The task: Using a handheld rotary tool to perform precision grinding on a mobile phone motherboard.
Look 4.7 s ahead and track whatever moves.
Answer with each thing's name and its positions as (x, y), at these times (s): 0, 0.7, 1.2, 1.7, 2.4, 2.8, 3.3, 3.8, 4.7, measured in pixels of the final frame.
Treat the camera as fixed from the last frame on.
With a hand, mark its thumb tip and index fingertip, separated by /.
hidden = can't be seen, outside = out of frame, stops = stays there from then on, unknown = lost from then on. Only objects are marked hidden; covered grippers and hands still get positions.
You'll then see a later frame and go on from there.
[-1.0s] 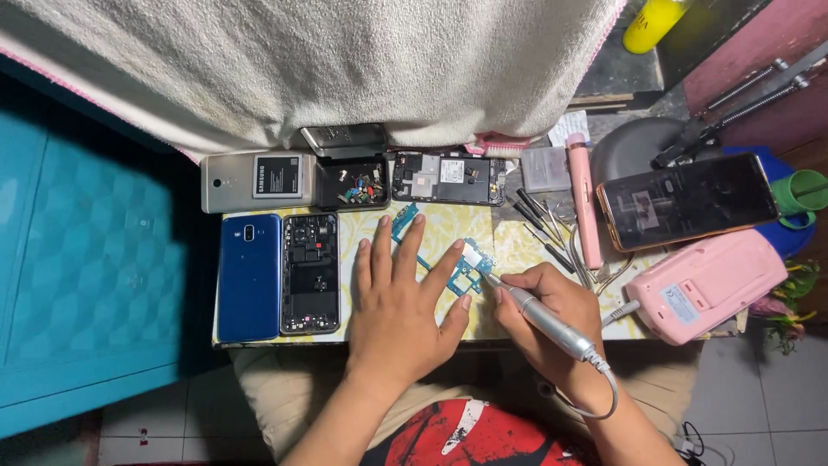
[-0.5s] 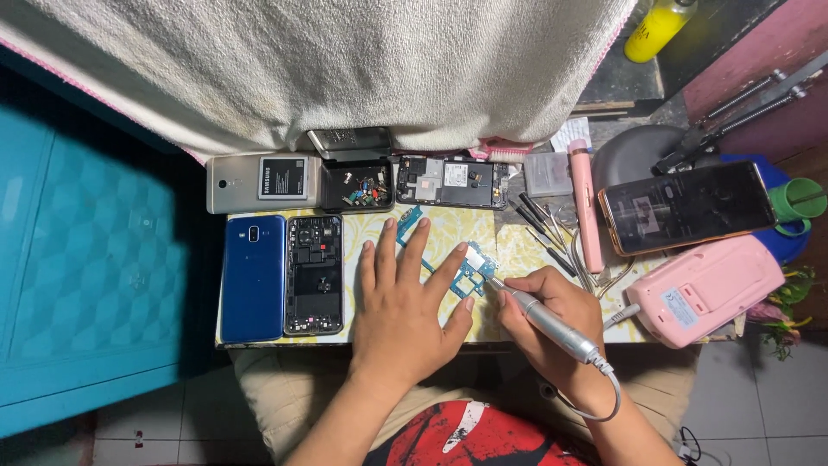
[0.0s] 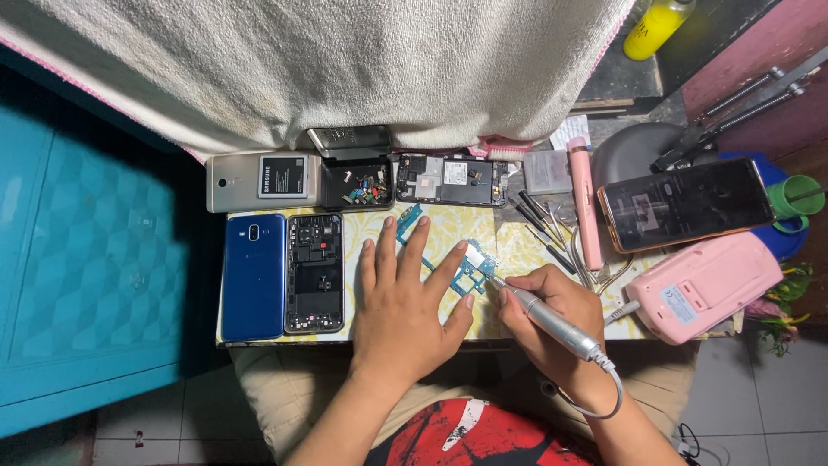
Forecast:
right hand: (503, 298)/(511, 290) (504, 296)/(513, 287) (501, 297)/(510, 289) (498, 294)/(508, 285) (500, 296)/(509, 288) (502, 295)/(511, 288) (503, 295)/(513, 288) (500, 295)/(510, 286) (517, 297)/(526, 303)

